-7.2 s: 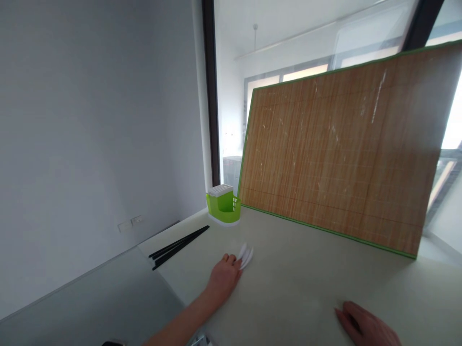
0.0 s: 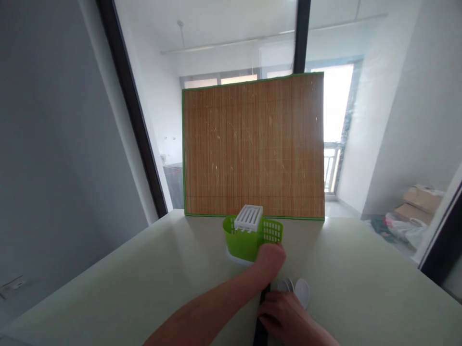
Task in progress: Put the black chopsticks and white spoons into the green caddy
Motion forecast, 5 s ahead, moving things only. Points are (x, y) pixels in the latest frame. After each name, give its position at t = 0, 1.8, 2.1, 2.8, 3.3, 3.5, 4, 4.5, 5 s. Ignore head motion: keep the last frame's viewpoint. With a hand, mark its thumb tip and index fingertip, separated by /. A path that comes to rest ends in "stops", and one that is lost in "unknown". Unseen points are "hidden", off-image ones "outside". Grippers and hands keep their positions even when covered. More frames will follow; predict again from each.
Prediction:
green utensil caddy: (250, 238) (280, 245) stops
pair of black chopsticks: (262, 312) (244, 300) (253, 308) (255, 308) (241, 307) (230, 298) (225, 289) (226, 275) (234, 278)
left hand: (276, 252)/(277, 250) (234, 330)/(237, 323) (246, 334)/(241, 325) (250, 338)/(247, 327) (232, 326)/(234, 320) (219, 315)/(222, 310) (215, 309)/(224, 300) (225, 286)/(229, 286) (235, 287)/(239, 287)

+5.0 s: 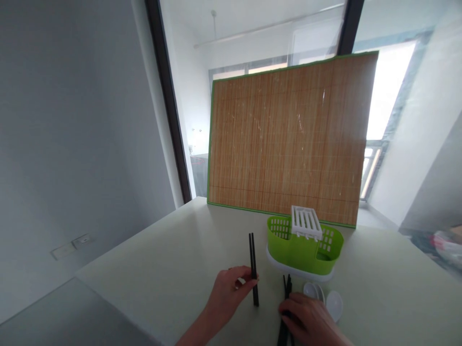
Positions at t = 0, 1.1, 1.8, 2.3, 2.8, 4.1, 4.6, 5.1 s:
pair of black chopsticks: (254, 270) (288, 218) stops
pair of black chopsticks: (286, 303) (286, 303) (286, 303) (265, 296) (245, 289) (256, 268) (253, 268) (258, 271)
left hand: (255, 279)/(258, 280) (284, 223)/(286, 214) (279, 304)/(275, 301) (248, 310)/(253, 307) (243, 292)/(245, 293) (258, 277)/(261, 277) (256, 280)/(259, 279) (256, 284)/(259, 284)
right hand: (287, 318)/(282, 316) (287, 316)/(280, 312) (289, 319)/(281, 309) (288, 316)/(282, 311) (288, 314)/(282, 310) (288, 317)/(277, 305) stops

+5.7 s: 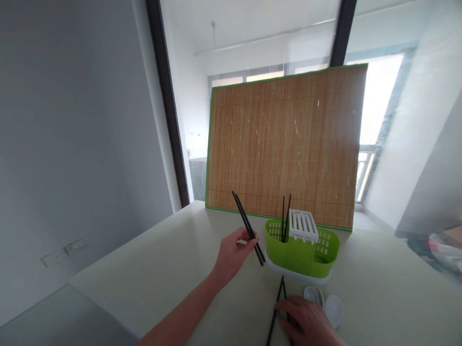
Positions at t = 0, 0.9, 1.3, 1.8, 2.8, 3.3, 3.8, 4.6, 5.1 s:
pair of black chopsticks: (248, 228) (276, 210) (281, 219) stops
pair of black chopsticks: (280, 307) (280, 307) (280, 307) (280, 307) (280, 307) (280, 310) (244, 301) (299, 301) (282, 277)
left hand: (256, 239)/(256, 235) (277, 217)/(274, 216) (281, 224)/(281, 221) (281, 225)/(279, 225) (273, 247)/(274, 246) (269, 326)/(275, 318) (234, 305)/(241, 302) (292, 320)/(298, 322) (286, 291)/(287, 289)
right hand: (288, 323)/(275, 311) (288, 325)/(275, 311) (288, 326)/(275, 312) (288, 325)/(275, 311) (289, 325)/(276, 309) (290, 322)/(279, 307) (290, 320)/(281, 311) (297, 301)/(289, 297) (300, 304)/(291, 294)

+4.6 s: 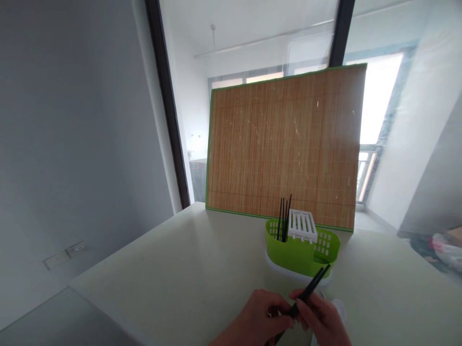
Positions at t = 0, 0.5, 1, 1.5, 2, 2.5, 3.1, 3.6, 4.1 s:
pair of black chopsticks: (299, 304) (281, 279) (271, 275) (283, 275) (281, 289) (274, 268) (266, 193) (276, 214) (276, 217)
left hand: (292, 322)/(299, 325) (286, 293)/(287, 291) (275, 285)/(276, 287) (285, 297)/(288, 299) (285, 291)/(287, 287) (276, 260)/(276, 258) (269, 192)/(266, 191) (279, 212)/(276, 212) (279, 217)/(278, 214)
right hand: (297, 304)/(289, 299) (300, 306)/(291, 296) (288, 314)/(280, 302) (285, 333)/(276, 321) (283, 322)/(287, 328) (287, 327)/(278, 320) (288, 327)/(279, 323) (289, 325)/(281, 323) (288, 325)/(283, 327)

